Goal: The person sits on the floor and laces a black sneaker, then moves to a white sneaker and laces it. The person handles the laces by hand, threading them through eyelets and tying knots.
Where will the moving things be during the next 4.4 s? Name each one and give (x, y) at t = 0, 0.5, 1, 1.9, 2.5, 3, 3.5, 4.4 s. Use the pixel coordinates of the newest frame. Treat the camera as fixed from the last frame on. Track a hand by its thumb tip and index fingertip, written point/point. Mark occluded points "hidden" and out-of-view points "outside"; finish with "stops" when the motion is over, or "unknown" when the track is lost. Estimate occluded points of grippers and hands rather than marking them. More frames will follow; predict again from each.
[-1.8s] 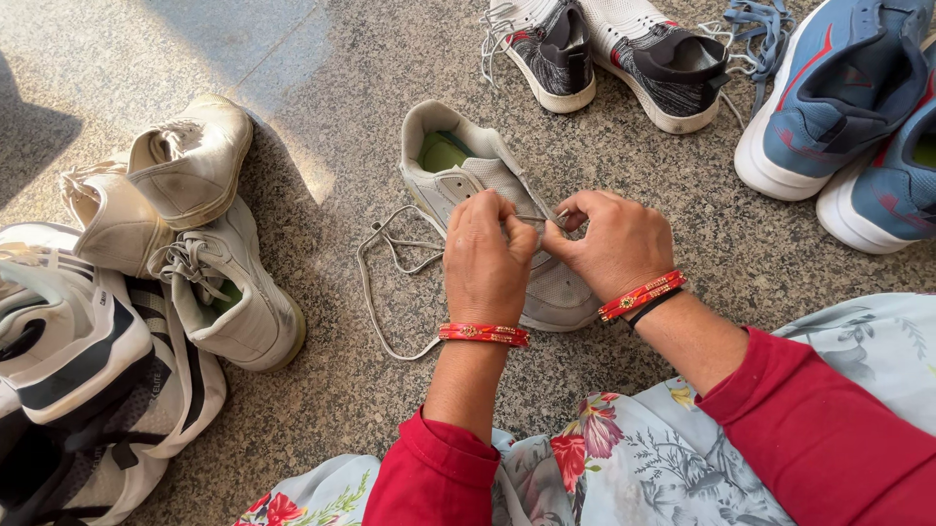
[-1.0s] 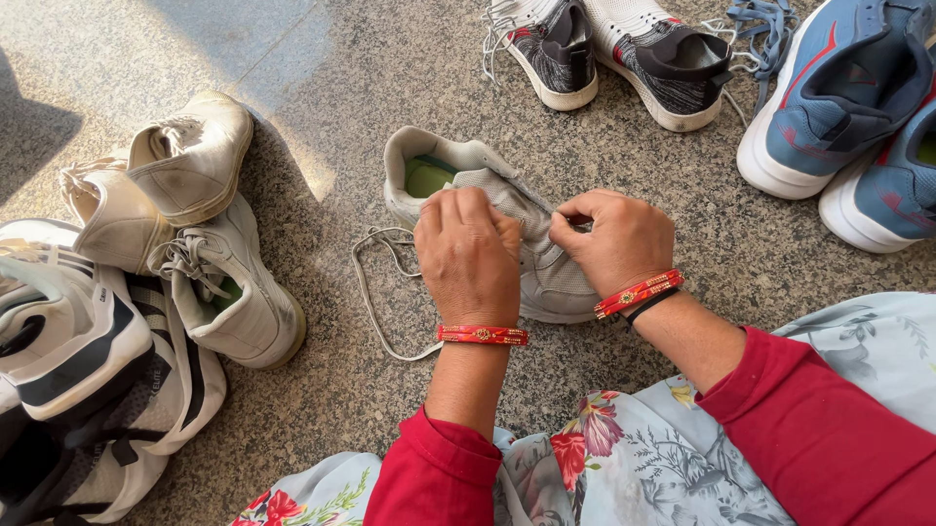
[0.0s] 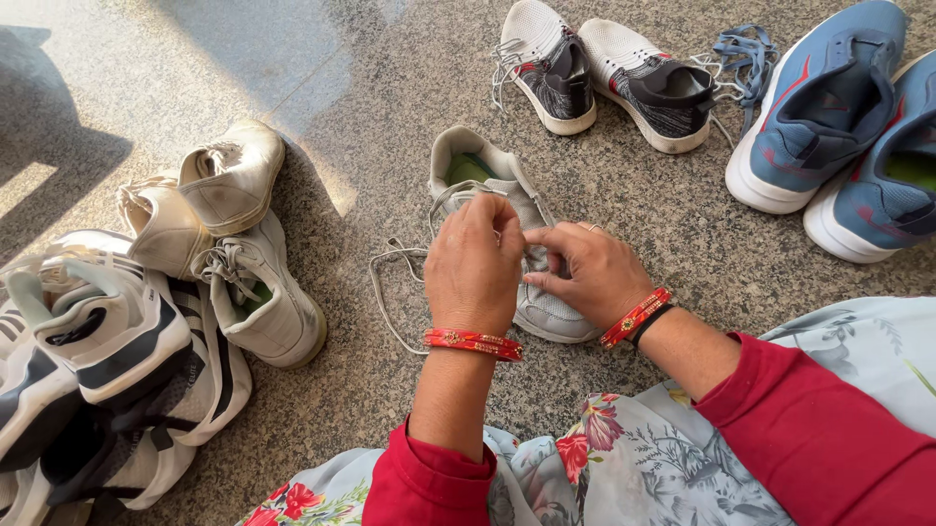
off-white sneaker with green insole: (509, 234) (510, 229) (510, 229) (521, 218) (519, 212) (525, 225) stops
off-white shoelace: (519, 248) (520, 253) (542, 246) (667, 209) (554, 234) (648, 188) (544, 245) (540, 259)
left hand: (514, 224)/(505, 228) (535, 242)/(526, 242) (568, 225)/(568, 222) (497, 245)/(519, 220) (525, 243)/(533, 209) (506, 242)/(517, 232) (512, 241)/(527, 225) (523, 247)/(528, 229)
right hand: (530, 281)/(526, 244) (526, 276)/(538, 258) (538, 262)/(551, 261) (721, 163)/(710, 164) (554, 226)/(564, 222) (683, 143)/(695, 147) (548, 236)/(556, 226) (545, 265)/(551, 236)

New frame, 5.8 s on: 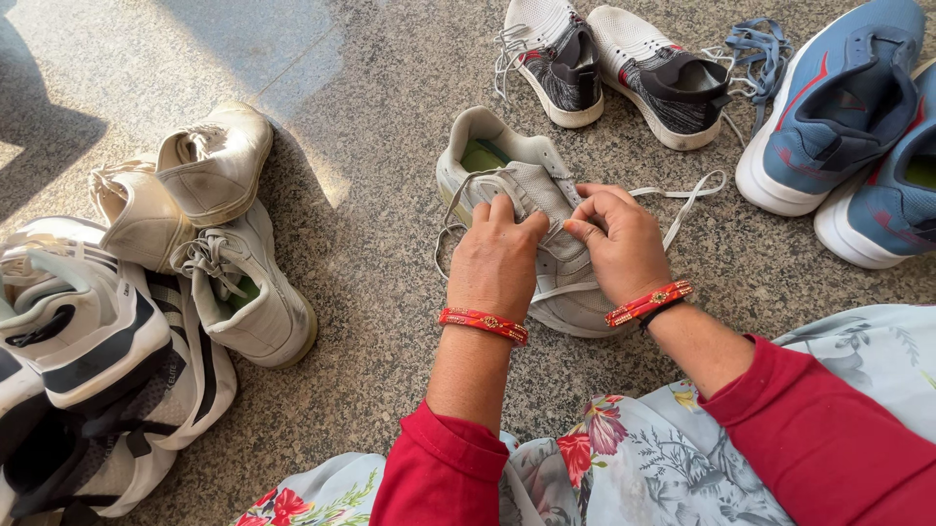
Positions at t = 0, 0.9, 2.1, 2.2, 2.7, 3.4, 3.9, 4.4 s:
off-white sneaker with green insole: (529, 222) (533, 216) (547, 205) (551, 206) (556, 209) (557, 206) (537, 198) (528, 212)
off-white shoelace: (553, 237) (558, 264) (550, 252) (541, 247) (539, 256) (560, 244) (618, 254) (606, 259)
left hand: (526, 244)/(541, 230) (557, 254)/(504, 241) (530, 239)/(512, 242) (529, 233)/(515, 231) (527, 233)/(523, 235) (555, 244)/(531, 222) (545, 243)/(540, 239) (562, 280)/(557, 271)
right hand: (570, 225)/(579, 223) (553, 250)/(551, 235) (553, 237)/(562, 228) (548, 240)/(555, 232) (543, 237)/(544, 230) (559, 232)/(555, 219) (602, 194)/(597, 196) (563, 288)/(563, 297)

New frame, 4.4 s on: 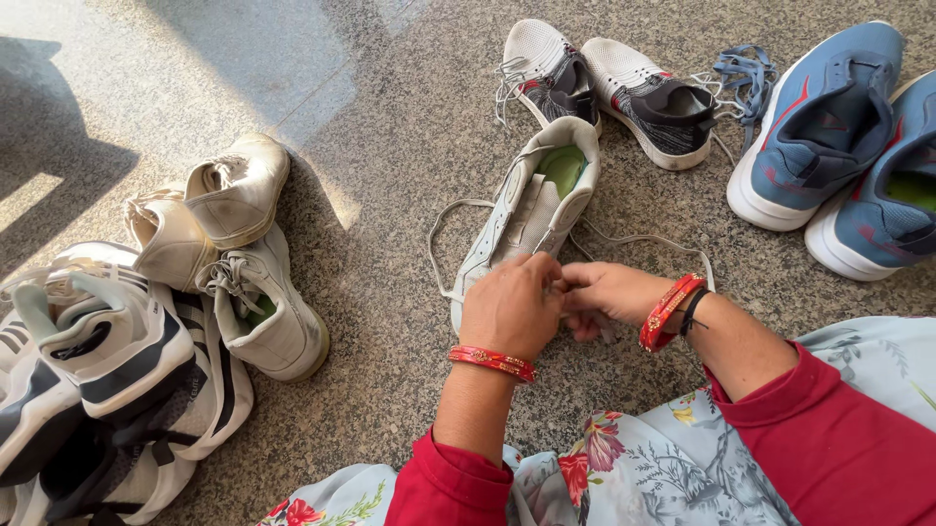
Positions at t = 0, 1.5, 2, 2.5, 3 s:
off-white sneaker with green insole: (524, 226) (524, 231) (524, 231) (524, 233) (550, 263)
off-white shoelace: (600, 270) (643, 205) (584, 254) (640, 230) (645, 230)
left hand: (557, 291)/(552, 282) (623, 298)/(607, 236) (575, 261)/(577, 253) (534, 285)/(527, 246) (514, 262)/(455, 267)
right hand: (559, 299)/(559, 307) (685, 144)/(641, 197) (581, 218)/(560, 236) (630, 190)/(642, 230) (606, 246)/(624, 221)

